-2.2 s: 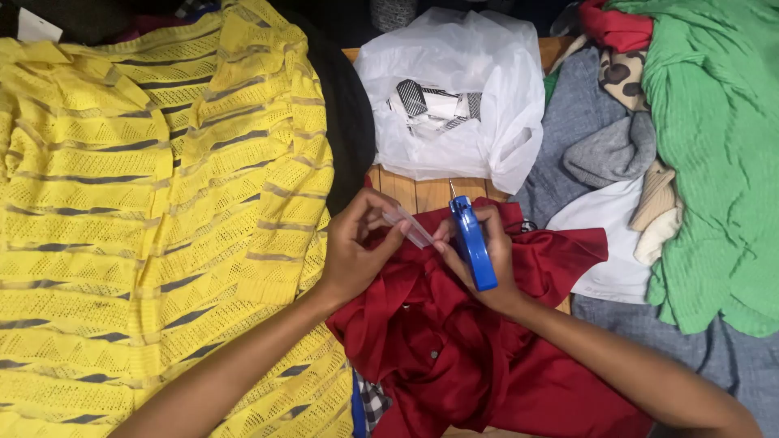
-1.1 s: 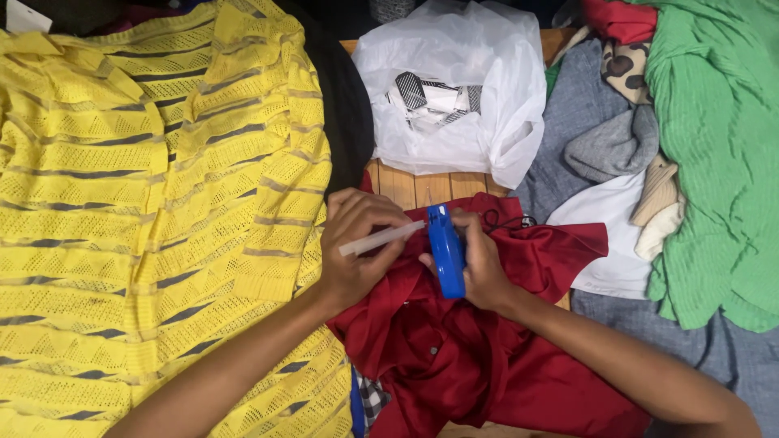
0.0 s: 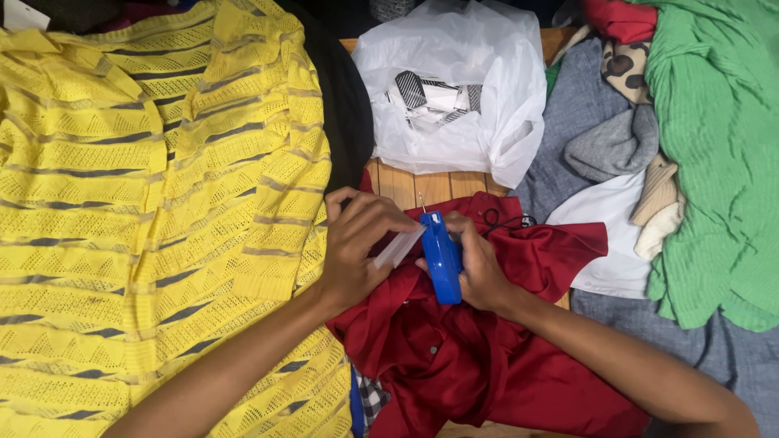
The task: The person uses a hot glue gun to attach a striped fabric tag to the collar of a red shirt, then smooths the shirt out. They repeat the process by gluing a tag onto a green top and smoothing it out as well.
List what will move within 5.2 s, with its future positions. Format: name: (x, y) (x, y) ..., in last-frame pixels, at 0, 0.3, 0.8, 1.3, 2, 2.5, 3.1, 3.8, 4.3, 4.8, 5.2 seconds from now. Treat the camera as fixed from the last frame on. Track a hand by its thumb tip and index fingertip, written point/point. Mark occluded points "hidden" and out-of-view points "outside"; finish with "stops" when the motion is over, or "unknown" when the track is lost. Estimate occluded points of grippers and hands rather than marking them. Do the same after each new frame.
blue tagging gun: (441, 258) (441, 258) (441, 258) (441, 258) (440, 258) (514, 247) (536, 249) (530, 244) (525, 243) (535, 217) (569, 229)
clear plastic fastener strip: (398, 247) (395, 239) (391, 238) (390, 239) (387, 232) (550, 211) (582, 219) (576, 209) (570, 205) (595, 143) (612, 112)
black-and-white striped tag: hidden hidden hidden hidden hidden hidden hidden hidden (427, 91) (429, 65) (435, 208)
left hand: (413, 233)/(417, 230) (418, 231)/(418, 226) (419, 231)/(420, 225) (420, 232)/(423, 230) (416, 228)/(419, 222) (422, 138)/(431, 130) (417, 75)/(429, 80) (417, 65)/(420, 74) (421, 59)/(422, 71) (449, 69)/(442, 69) (443, 206)/(433, 193)
right hand: (421, 258)/(443, 233) (421, 257)/(442, 231) (419, 257)/(440, 231) (423, 258)/(438, 238) (424, 259)/(441, 233) (484, 251)/(458, 221) (512, 262)/(471, 227) (504, 255)/(468, 227) (498, 251)/(466, 225) (505, 228)/(475, 215) (574, 235)/(515, 217)

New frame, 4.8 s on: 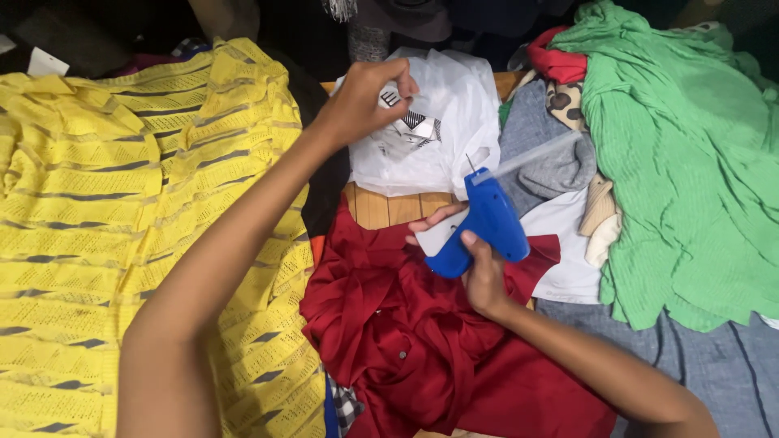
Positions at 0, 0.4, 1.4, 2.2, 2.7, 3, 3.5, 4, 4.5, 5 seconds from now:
blue tagging gun: (486, 223) (508, 227) (446, 256) (440, 252) (440, 252) (442, 264) (475, 240) (495, 226) (495, 223) (509, 218)
clear plastic fastener strip: (528, 157) (530, 127) (434, 199) (429, 200) (428, 200) (432, 212) (492, 156) (514, 148) (514, 149) (530, 141)
black-and-white striped tag: (391, 97) (395, 214) (378, 243) (380, 246) (379, 249) (403, 243) (442, 233) (463, 216) (464, 213) (475, 210)
red satin shirt: (433, 335) (433, 335) (433, 335) (433, 335) (433, 335) (433, 335) (433, 335) (439, 337) (440, 334) (414, 289)
left hand: (409, 100)/(401, 100) (402, 212)/(392, 200) (372, 234)/(394, 226) (377, 235)/(394, 225) (377, 237)/(393, 227) (394, 249)/(403, 236) (382, 237)/(387, 220) (418, 247)/(419, 239) (441, 296)/(437, 290) (351, 173)/(366, 142)
right hand: (460, 233)/(436, 224) (510, 231)/(465, 221) (435, 262)/(413, 261) (415, 251)/(407, 266) (416, 253)/(408, 266) (427, 261)/(421, 278) (465, 241)/(445, 236) (481, 223)/(469, 217) (483, 220)/(468, 213) (500, 222)/(477, 204)

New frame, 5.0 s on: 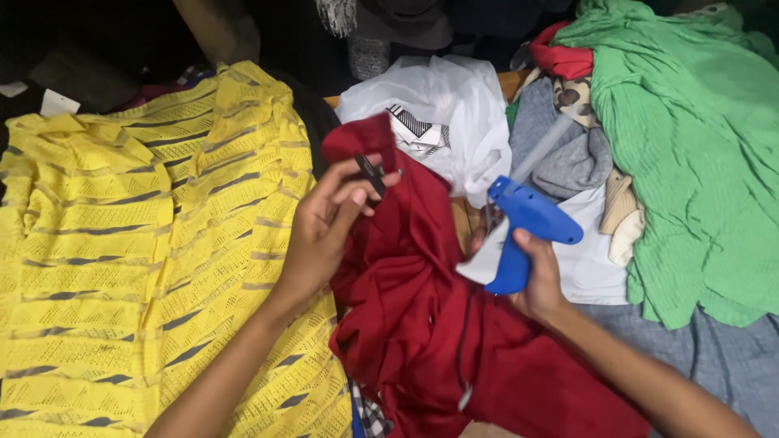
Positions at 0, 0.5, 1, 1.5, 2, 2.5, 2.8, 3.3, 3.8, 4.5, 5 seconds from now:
blue tagging gun: (526, 225) (469, 287) (465, 291) (464, 290) (468, 287) (466, 288) (467, 288) (465, 289) (462, 288) (458, 284) (462, 291)
clear plastic fastener strip: (542, 146) (455, 235) (453, 236) (451, 234) (453, 231) (448, 232) (450, 233) (446, 237) (435, 238) (427, 238) (428, 244)
black-and-white striped tag: (489, 219) (430, 288) (428, 291) (426, 290) (430, 287) (428, 289) (430, 288) (427, 288) (421, 287) (411, 295) (411, 301)
red satin shirt: (438, 310) (421, 332) (418, 333) (417, 331) (420, 332) (420, 333) (422, 335) (421, 335) (423, 337) (422, 340) (424, 346)
left hand: (363, 194)/(376, 161) (388, 256)/(402, 245) (398, 258)/(406, 244) (398, 261)/(406, 243) (400, 259)/(409, 240) (397, 261)/(410, 248) (394, 261)/(405, 245) (396, 264)/(400, 259) (403, 270)/(404, 268) (402, 272)/(400, 266) (409, 279)/(409, 272)
right hand: (517, 230)/(491, 212) (451, 301)/(429, 283) (452, 304)/(425, 293) (439, 301)/(422, 289) (453, 300)/(431, 290) (453, 300)/(430, 293) (455, 303)/(431, 294) (442, 304)/(427, 291) (437, 306)/(424, 297) (425, 302)/(419, 302) (431, 300)/(434, 321)

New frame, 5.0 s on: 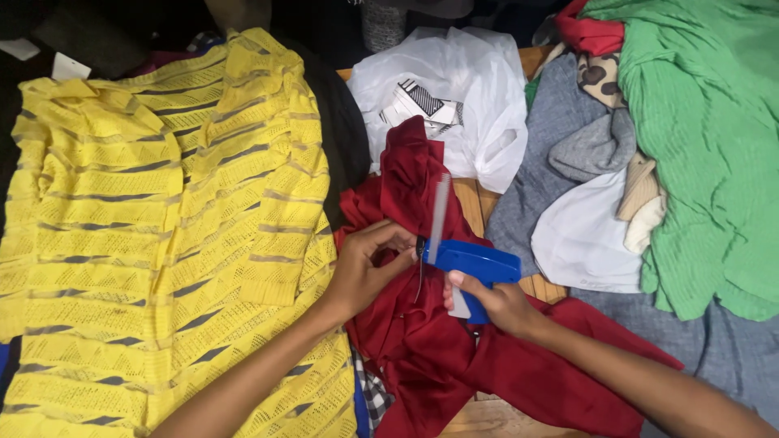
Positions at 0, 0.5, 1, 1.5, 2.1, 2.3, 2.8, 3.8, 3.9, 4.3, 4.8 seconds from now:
blue tagging gun: (472, 268) (480, 262) (474, 259) (467, 266) (465, 270) (466, 270) (467, 273) (465, 273) (476, 291) (487, 272) (499, 256)
clear plastic fastener strip: (439, 219) (449, 215) (435, 205) (426, 209) (420, 213) (425, 212) (427, 212) (420, 217) (449, 243) (472, 216) (485, 205)
black-and-white striped tag: (420, 275) (422, 269) (420, 268) (407, 281) hidden hidden hidden hidden (386, 260) (392, 252) (410, 249)
left hand: (419, 252)/(419, 246) (411, 244)/(411, 223) (425, 254)/(418, 245) (417, 245)/(408, 255) (410, 235)/(402, 252) (411, 235)/(404, 250) (411, 233)/(404, 249) (408, 240)/(405, 231) (377, 220)/(371, 209) (388, 226)/(376, 220) (392, 224)/(384, 215)
right hand: (441, 275)/(442, 296) (442, 271)/(439, 283) (439, 267)/(430, 272) (443, 280)/(428, 278) (451, 277)/(435, 280) (452, 277)/(434, 279) (454, 280)/(436, 282) (448, 286)/(436, 282) (455, 299)/(446, 289) (474, 277)/(450, 275) (488, 260)/(460, 259)

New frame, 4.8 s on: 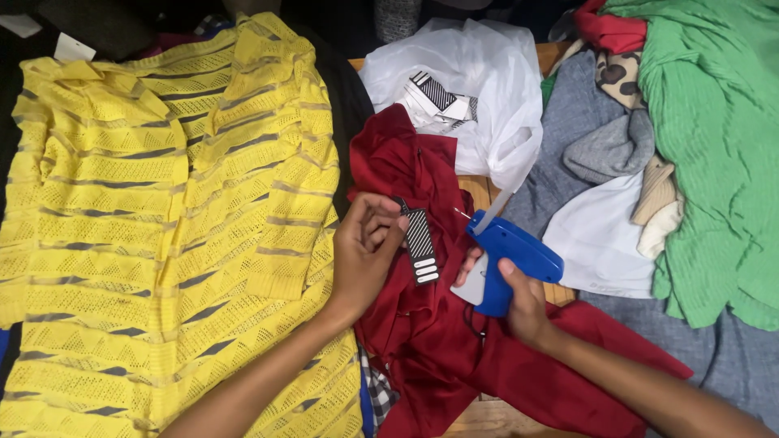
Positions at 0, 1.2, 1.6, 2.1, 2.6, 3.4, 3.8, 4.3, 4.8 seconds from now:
blue tagging gun: (511, 255) (522, 246) (527, 241) (535, 234) (507, 151) (466, 126) (461, 123) stops
clear plastic fastener strip: (499, 203) (524, 179) (533, 173) (531, 169) hidden hidden hidden hidden hidden
black-and-white striped tag: (421, 246) (426, 242) (427, 239) (424, 243) (403, 254) (395, 244) (413, 266) (400, 262) (400, 262)
red satin shirt: (444, 316) (445, 313) (444, 312) (446, 313) (453, 315) (447, 306) (456, 307) stops
left hand: (404, 219)/(396, 210) (412, 228)/(412, 203) (411, 231)/(412, 202) (418, 239)/(406, 204) (401, 233)/(388, 205) (385, 225)/(386, 200) (416, 260)/(434, 237) (356, 212)/(362, 181) (392, 247)/(380, 173)
right hand: (500, 260)/(470, 258) (510, 253)/(480, 246) (516, 248)/(485, 239) (514, 241)/(491, 228) (501, 185)/(512, 148) (475, 150)/(474, 107) (428, 191)/(417, 132) (439, 186)/(440, 159) (472, 161)/(480, 170)

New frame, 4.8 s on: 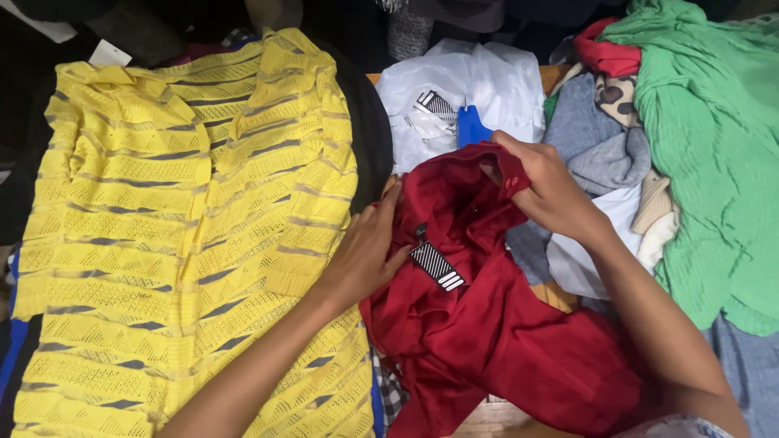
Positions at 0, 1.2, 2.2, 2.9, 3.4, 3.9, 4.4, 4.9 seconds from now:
black-and-white striped tag: (436, 265) (441, 288) (447, 247) (470, 229) (248, 253) outside outside (59, 37)
red satin shirt: (475, 310) (487, 305) (470, 292) (472, 271) (423, 315) (145, 377) (137, 230) (222, 172)
left hand: (408, 249)/(399, 179) (394, 241)/(389, 216) (365, 241)/(360, 209) (341, 272)/(366, 213) (263, 322)/(277, 269) outside outside (18, 42)/(17, 50)
right hand: (489, 168)/(495, 177) (536, 136)/(544, 150) (543, 223)/(517, 154) (595, 157)/(561, 148) (490, 158)/(462, 150) (279, 210)/(264, 210) (244, 100)/(250, 70) (300, 15)/(284, 9)

